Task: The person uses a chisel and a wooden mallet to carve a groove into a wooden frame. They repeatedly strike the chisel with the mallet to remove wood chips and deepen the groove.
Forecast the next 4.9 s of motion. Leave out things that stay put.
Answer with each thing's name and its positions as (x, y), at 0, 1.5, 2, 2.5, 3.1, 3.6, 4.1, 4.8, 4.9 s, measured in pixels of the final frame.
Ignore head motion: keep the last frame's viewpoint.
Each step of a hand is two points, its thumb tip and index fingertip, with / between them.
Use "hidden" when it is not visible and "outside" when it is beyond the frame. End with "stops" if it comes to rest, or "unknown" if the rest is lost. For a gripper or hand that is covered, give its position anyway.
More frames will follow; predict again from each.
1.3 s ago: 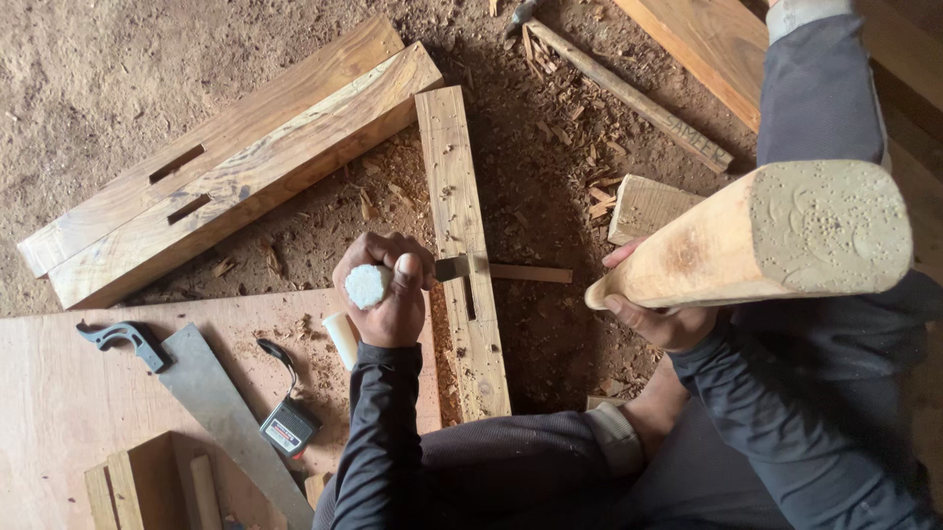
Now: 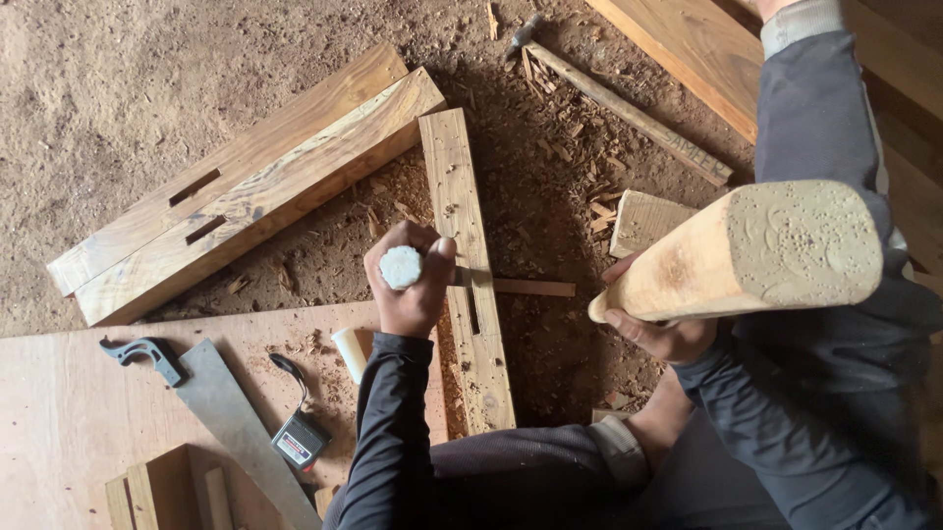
large wooden mallet: (737, 258) (673, 231) (512, 252) (582, 317) (726, 286) (713, 286) (689, 292) (500, 318) (521, 317)
wide chisel with white handle: (420, 271) (438, 278) (445, 275) (438, 302) (399, 318) (412, 314) (432, 313) hidden hidden
left hand: (442, 243)/(440, 255) (475, 256)/(456, 268) (467, 262)/(443, 237) (473, 278)/(472, 292) (424, 291)/(414, 307) (434, 284)/(421, 303) (464, 282)/(447, 301) (479, 296)/(472, 266) (462, 284)/(458, 261)
right hand: (611, 313)/(619, 278) (597, 323)/(606, 277) (607, 321)/(595, 253) (593, 356)/(601, 304) (607, 318)/(622, 284) (606, 320)/(618, 285) (598, 330)/(608, 290) (611, 370)/(591, 292) (612, 351)/(600, 279)

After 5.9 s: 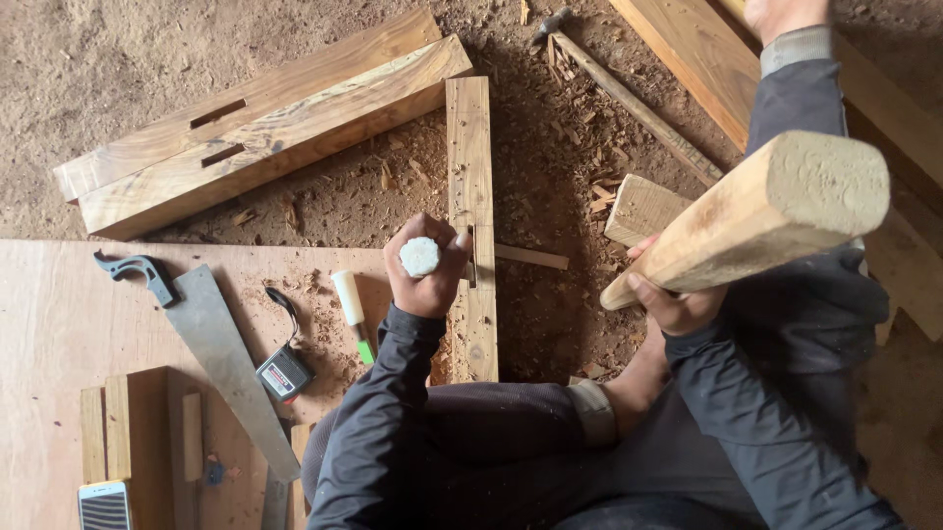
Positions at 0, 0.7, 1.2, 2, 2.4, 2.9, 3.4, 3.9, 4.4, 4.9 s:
large wooden mallet: (744, 221) (747, 216) (683, 219) (530, 273) (525, 272) (706, 240) (754, 204) (752, 205) (744, 204) (698, 195)
wide chisel with white handle: (433, 259) (435, 266) (460, 282) hidden hidden (450, 283) (434, 281) (436, 279) (452, 272) (469, 273)
left hand: (462, 236)/(447, 249) (471, 241)/(452, 257) (493, 258)/(476, 270) (496, 274)/(507, 262) (494, 271)/(497, 248) (475, 268)/(463, 278) (468, 262)/(449, 273) (468, 259)/(451, 271) (489, 254)/(471, 265) (506, 262)/(487, 273)
right hand: (636, 274)/(672, 227) (638, 269)/(675, 223) (609, 277)/(625, 246) (620, 323)/(617, 250) (616, 340)/(607, 258) (603, 290)/(622, 263) (632, 268)/(660, 237) (633, 266)/(658, 234) (628, 270)/(646, 244) (628, 309)/(634, 274)

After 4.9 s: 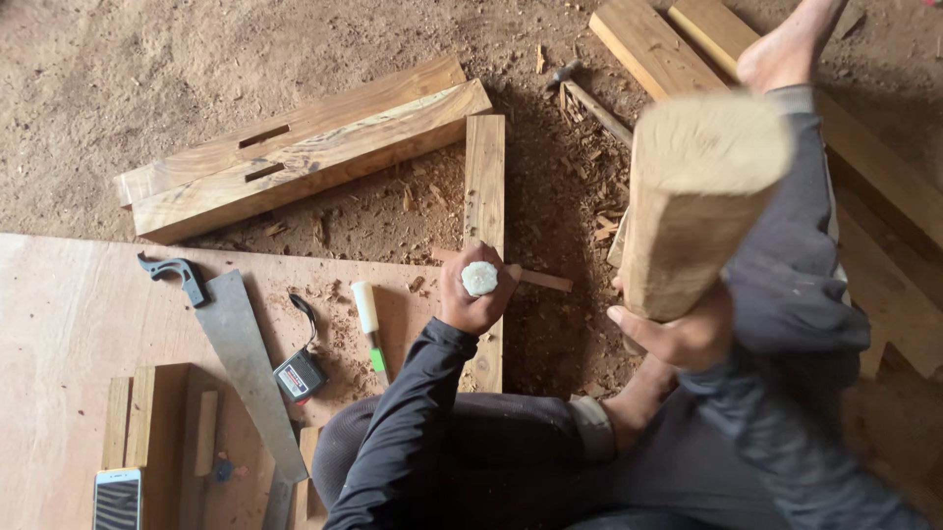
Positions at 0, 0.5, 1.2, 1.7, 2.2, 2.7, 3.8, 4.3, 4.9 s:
large wooden mallet: (690, 213) (562, 261) (752, 251) (750, 241) (765, 256) (756, 258) (764, 255) (765, 251) (769, 215)
wide chisel with white handle: (479, 280) (474, 284) (456, 260) (459, 201) (535, 229) (542, 244) (541, 238) (516, 231) (495, 226)
left hand: (513, 271)/(496, 280) (503, 278)/(506, 261) (486, 239)/(480, 252) (481, 189)/(458, 158) (576, 240)/(562, 219) (583, 261)/(561, 244) (578, 256)/(556, 244) (545, 241)/(531, 231) (527, 239)/(505, 232)
right hand: (625, 315)/(631, 283) (630, 334)/(648, 264) (636, 292)/(652, 266) (634, 288)/(662, 248) (657, 285)/(689, 251) (671, 278)/(717, 242) (665, 283)/(706, 246) (650, 285)/(686, 249) (646, 276)/(670, 205)

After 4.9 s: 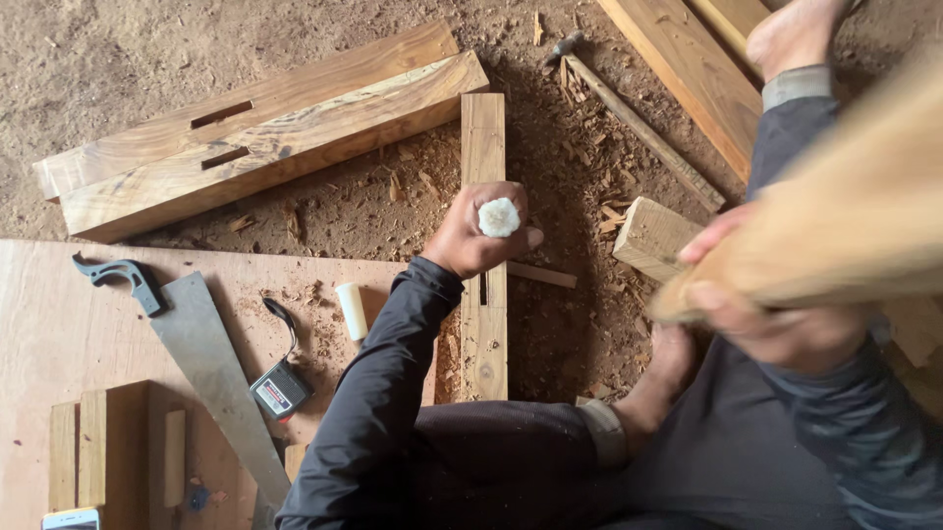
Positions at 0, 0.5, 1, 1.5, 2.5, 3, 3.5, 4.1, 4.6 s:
large wooden mallet: (832, 228) (572, 236) (776, 289) (782, 240) (773, 239) (778, 202) (586, 254) (699, 240) (784, 235)
wide chisel with white handle: (497, 225) (510, 237) (525, 250) (528, 232) (534, 242) (518, 244) (501, 232) (483, 220) (536, 258)
left hand: (532, 239)/(507, 232) (525, 249)/(534, 228) (548, 265)/(539, 254) (558, 247)/(544, 235) (573, 266)/(547, 251) (549, 266)/(529, 255) (519, 261)/(514, 215) (523, 222)/(507, 223) (582, 277)/(564, 265)
right hand: (685, 289)/(716, 213) (644, 301)/(653, 246) (635, 293)/(661, 255) (658, 271)/(691, 232) (687, 255)/(720, 230) (657, 279)/(680, 243) (657, 297)/(659, 232) (629, 302)/(648, 258) (662, 271)/(693, 236)

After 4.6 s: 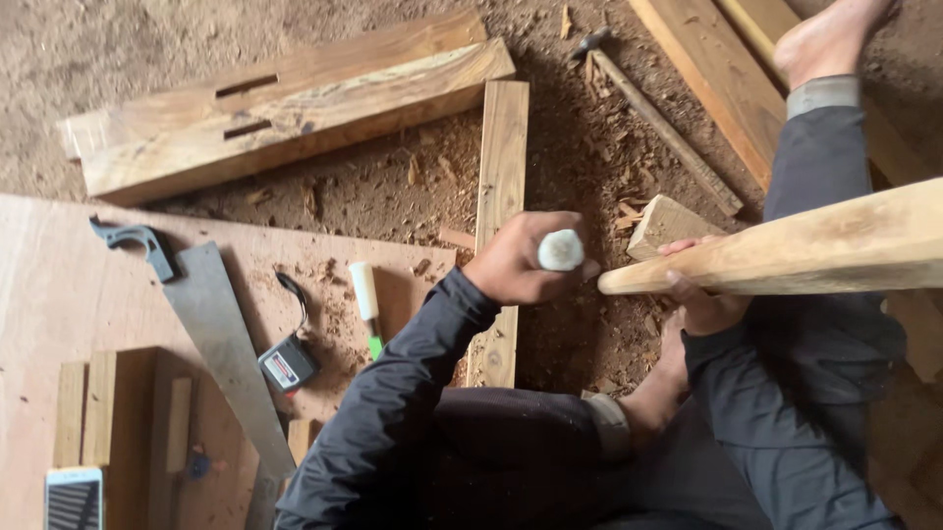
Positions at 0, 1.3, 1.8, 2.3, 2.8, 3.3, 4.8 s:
large wooden mallet: (796, 250) (787, 250) (745, 217) (713, 235) (650, 222) (575, 261) (764, 275)
wide chisel with white handle: (550, 253) (541, 263) (529, 252) (514, 245) (505, 244) hidden (527, 250)
left hand: (594, 276)/(577, 262) (576, 299)/(564, 277) (559, 284)/(541, 267) (548, 278)/(527, 265) (538, 277)/(521, 266) (523, 280)/(524, 252) (569, 263)/(542, 252)
right hand: (670, 278)/(704, 244) (670, 272)/(706, 237) (633, 296)/(653, 258) (650, 352)/(669, 300) (652, 319)/(670, 271) (646, 323)/(660, 261) (635, 291)/(668, 254)

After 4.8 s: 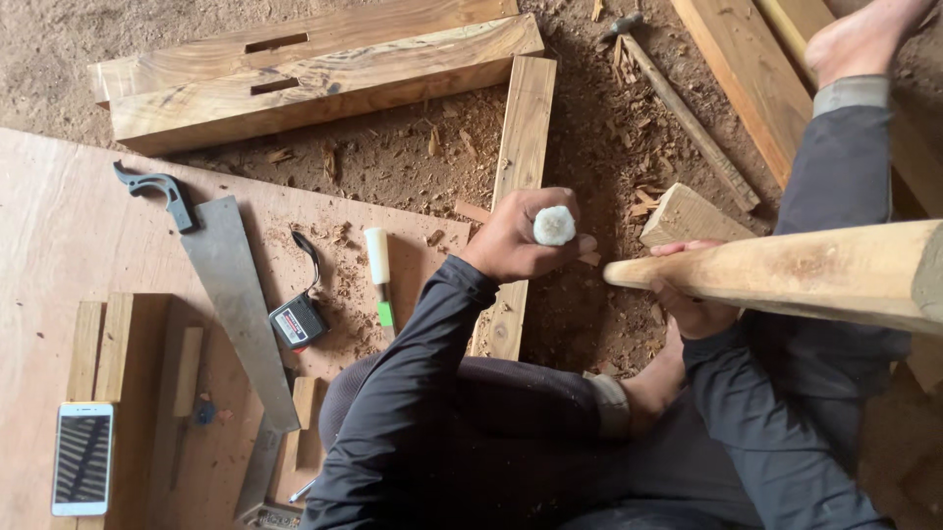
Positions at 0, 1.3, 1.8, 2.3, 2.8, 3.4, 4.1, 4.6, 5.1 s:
large wooden mallet: (788, 272) (787, 281) (866, 252) (702, 175) (594, 234) (661, 223) (781, 227) (744, 242) (812, 248)
wide chisel with white handle: (547, 231) (551, 226) (556, 232) (551, 234) (559, 238) (570, 243) (466, 220) (493, 276) (493, 276)
narrow chisel with green tape: (382, 284) (382, 284) (382, 284) (382, 284) (382, 284) (382, 284) hidden hidden (397, 178)
left hand: (588, 247)/(562, 234) (586, 240)/(558, 236) (576, 238)/(555, 233) (570, 235)/(546, 231) (557, 246)/(563, 230) (550, 236)/(532, 231) (429, 158)/(404, 164) (386, 246)/(361, 244) (411, 183)/(396, 155)
right hand: (653, 281)/(690, 246) (649, 286)/(690, 249) (709, 300)/(780, 232) (673, 299)/(688, 254) (663, 306)/(678, 247) (655, 301)/(693, 248) (659, 267)/(691, 233) (642, 272)/(659, 244) (676, 276)/(710, 242)

